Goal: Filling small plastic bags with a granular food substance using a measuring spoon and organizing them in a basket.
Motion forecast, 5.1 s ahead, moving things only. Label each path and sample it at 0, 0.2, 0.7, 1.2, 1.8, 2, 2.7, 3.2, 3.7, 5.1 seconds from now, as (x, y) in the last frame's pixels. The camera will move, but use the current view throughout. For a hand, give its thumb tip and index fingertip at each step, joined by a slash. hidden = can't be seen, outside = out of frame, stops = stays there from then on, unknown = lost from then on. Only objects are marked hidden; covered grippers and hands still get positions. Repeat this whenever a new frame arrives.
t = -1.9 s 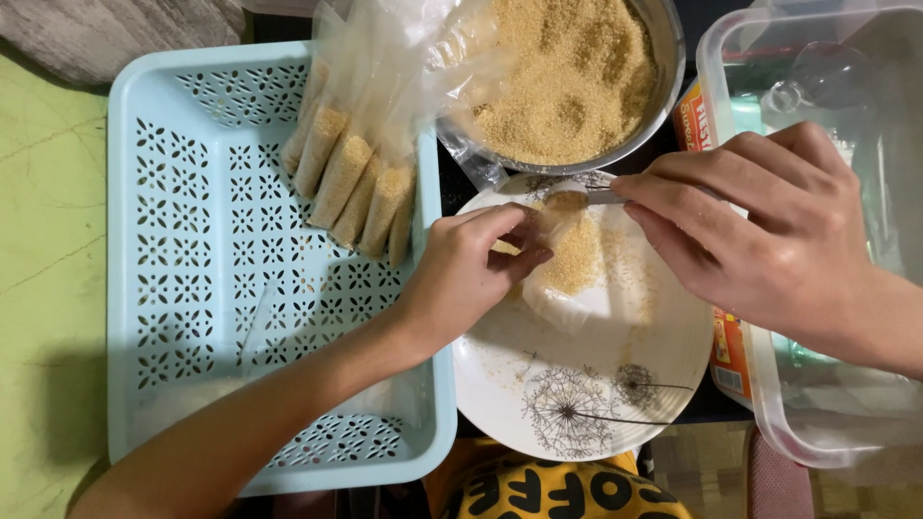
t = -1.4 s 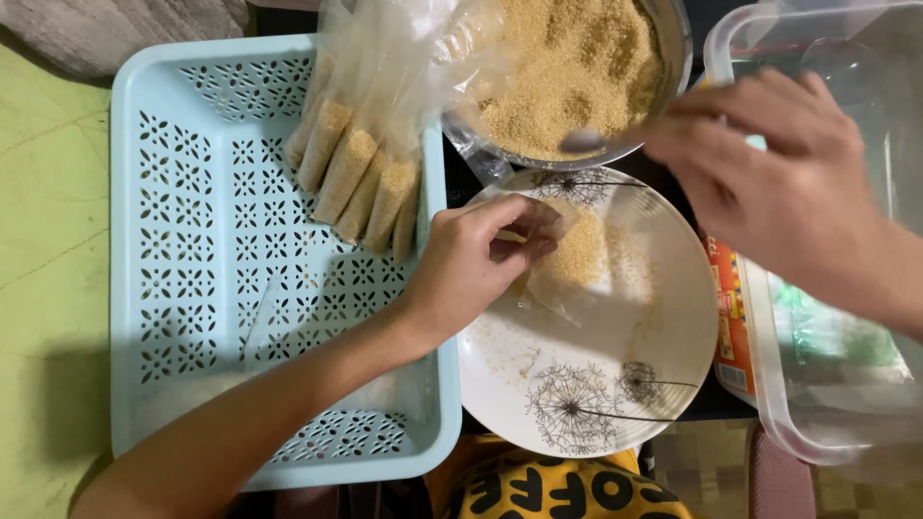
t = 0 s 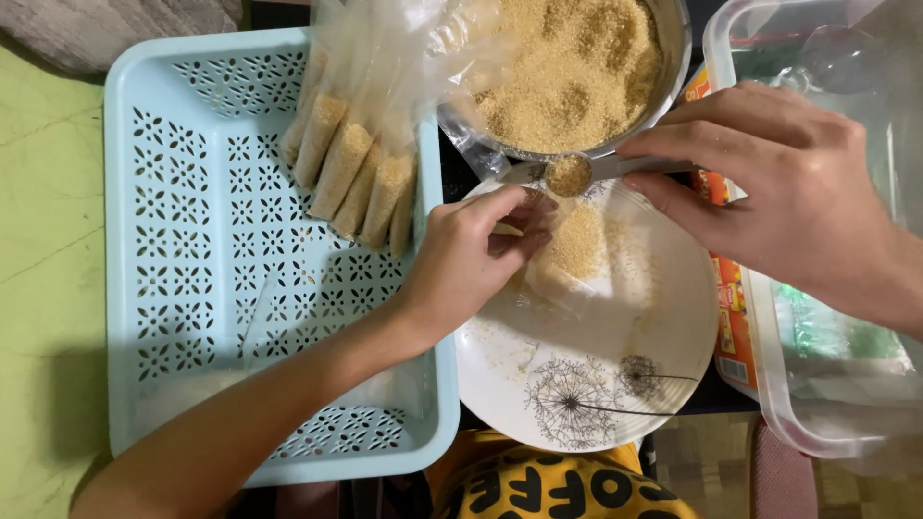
grey measuring spoon: (629, 166) (624, 170) (609, 178) (583, 213) (591, 95) (588, 78) (644, 142) (629, 184) (617, 182) (643, 177)
left hand: (547, 244)/(552, 211) (548, 242)/(552, 212) (546, 243)/(550, 202) (553, 245)/(551, 202) (551, 254)/(547, 236) (550, 254)/(554, 231) (545, 253)/(551, 219) (548, 246)/(546, 226) (546, 247)/(549, 228) (542, 250)/(542, 232)
right hand: (622, 172)/(625, 147) (621, 171)/(631, 153) (631, 161)/(624, 172) (579, 217)/(566, 196) (613, 104)/(576, 75) (605, 63)/(586, 60) (633, 149)/(621, 132) (627, 182)/(629, 165) (631, 164)/(623, 176) (643, 184)/(633, 165)

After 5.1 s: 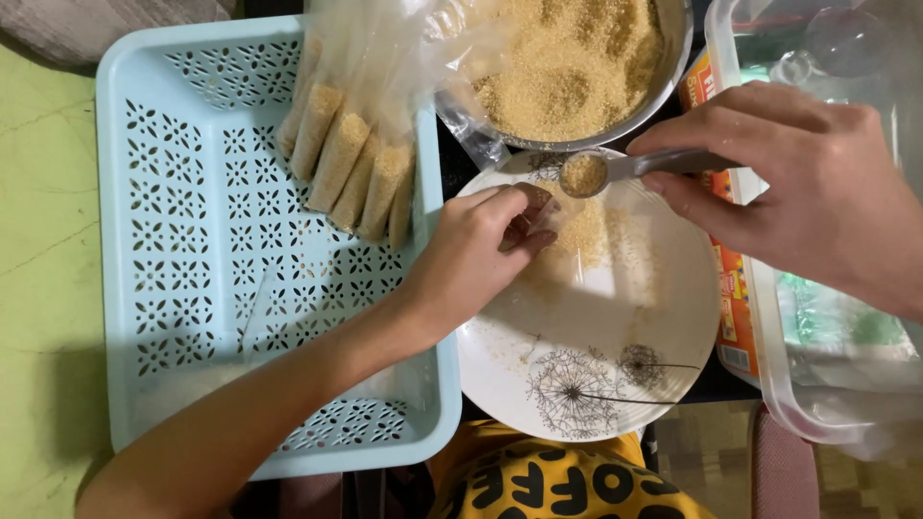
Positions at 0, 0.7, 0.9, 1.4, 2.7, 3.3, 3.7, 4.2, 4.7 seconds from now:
grey measuring spoon: (646, 164) (622, 179) (623, 103) (583, 87) (620, 173) (622, 69) (574, 91) (632, 133) (631, 164)
right hand: (646, 172)/(636, 152) (653, 148)/(628, 170) (642, 94)/(627, 90) (580, 87)/(564, 76) (648, 152)/(633, 167) (625, 63)/(626, 52) (575, 84)/(558, 73) (630, 143)/(622, 121) (634, 158)/(633, 147)

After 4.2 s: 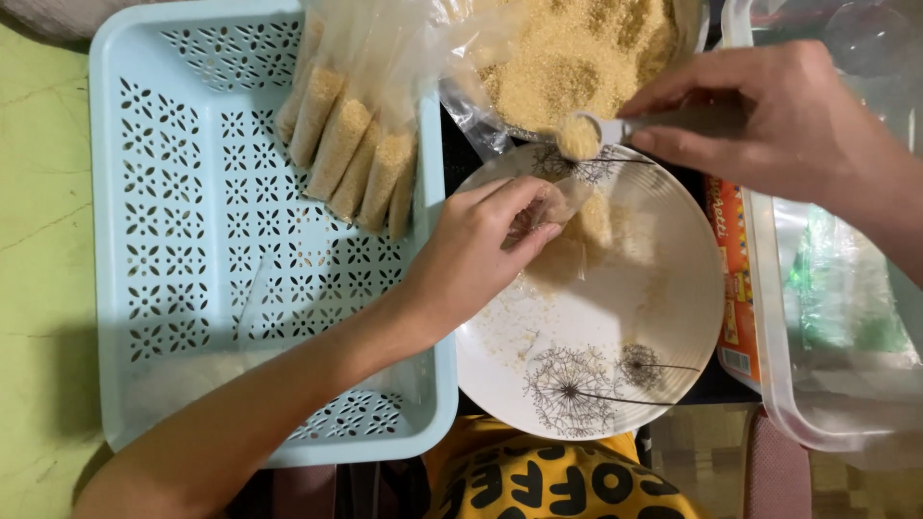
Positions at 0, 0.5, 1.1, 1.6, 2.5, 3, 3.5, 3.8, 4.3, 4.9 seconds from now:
grey measuring spoon: (642, 128) (640, 160) (623, 169) (575, 201) (593, 73) (657, 141) (637, 152) (630, 154) (627, 100) (604, 83)
left hand: (559, 232)/(560, 204) (541, 232)/(544, 216) (548, 232)/(546, 208) (565, 231)/(558, 193) (557, 224)/(554, 216) (546, 227)/(559, 200) (562, 218)/(554, 197) (561, 220)/(560, 200) (553, 225)/(558, 198) (560, 222)/(561, 206)
right hand: (639, 138)/(631, 115) (643, 155)/(643, 143) (643, 140)/(640, 154) (584, 210)/(579, 188) (577, 79)/(580, 66) (654, 145)/(650, 124) (649, 142)/(648, 134) (648, 137)/(649, 138) (631, 95)/(641, 82) (597, 87)/(597, 74)

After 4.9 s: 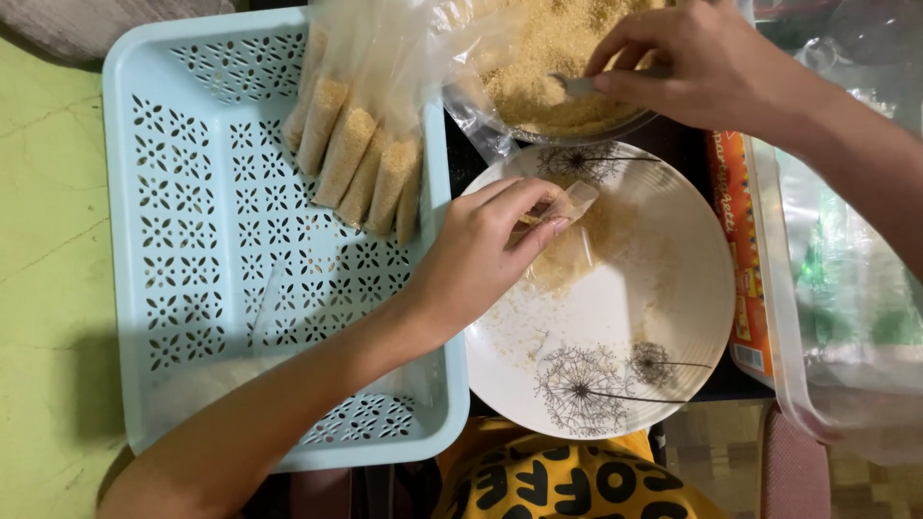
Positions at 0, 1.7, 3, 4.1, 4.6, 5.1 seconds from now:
grey measuring spoon: (606, 82) (633, 33) (640, 155) (578, 85) (672, 110) (638, 156)
left hand: (565, 224)/(565, 209) (568, 236)/(565, 210) (562, 229)/(564, 201) (570, 226)/(557, 204) (554, 228)/(555, 175) (562, 223)/(550, 200)
right hand: (599, 87)/(598, 74) (632, 22)/(640, 23) (640, 156)/(635, 140) (583, 74)/(576, 62) (655, 118)/(650, 90) (630, 145)/(642, 127)

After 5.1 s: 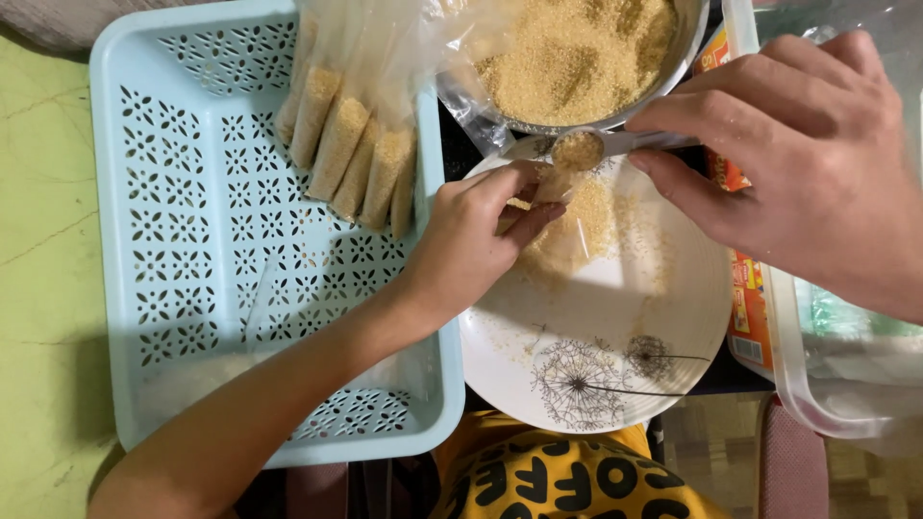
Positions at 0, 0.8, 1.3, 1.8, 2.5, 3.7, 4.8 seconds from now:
grey measuring spoon: (636, 141) (594, 62) (586, 65) stops
narrow clear plastic bag with granules: (551, 193) (546, 190) (547, 206) (556, 164) (562, 168) (576, 151) (579, 182)
left hand: (559, 216)/(547, 192) (555, 212)/(555, 183) (547, 210)/(568, 174) (559, 241)/(575, 174) (557, 245)/(569, 182) (548, 270)/(557, 231) (554, 275)/(557, 236)
right hand: (628, 135)/(640, 116) (611, 82)/(597, 66) (575, 174)/(564, 149) (586, 95)/(599, 88) (571, 75)/(573, 88) (610, 60)/(604, 77) (590, 170)/(583, 157)

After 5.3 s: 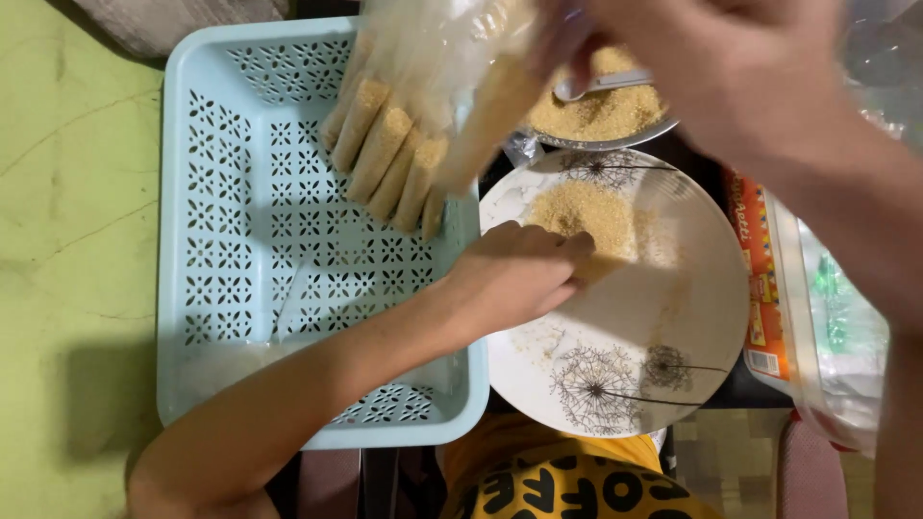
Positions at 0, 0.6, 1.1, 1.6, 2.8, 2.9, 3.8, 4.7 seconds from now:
narrow clear plastic bag with granules: (487, 118) (422, 190) stops
empty clear plastic bag: (283, 310) (283, 310) (283, 310) (283, 310) hidden hidden (388, 306) (601, 285)
left hand: (569, 284)/(572, 260) (557, 259)/(587, 266) (611, 278)/(599, 254) (615, 261)/(595, 237) (459, 274)/(458, 248) (422, 305)/(416, 278) (408, 272)/(426, 293) (511, 159)/(522, 148)
right hand: outside/(548, 13) (544, 179)/(555, 170) (602, 236)/(596, 212) (606, 236)/(597, 230) (527, 301)/(495, 297) (499, 325)/(465, 325) (560, 258)/(526, 233) (611, 301)/(619, 309)

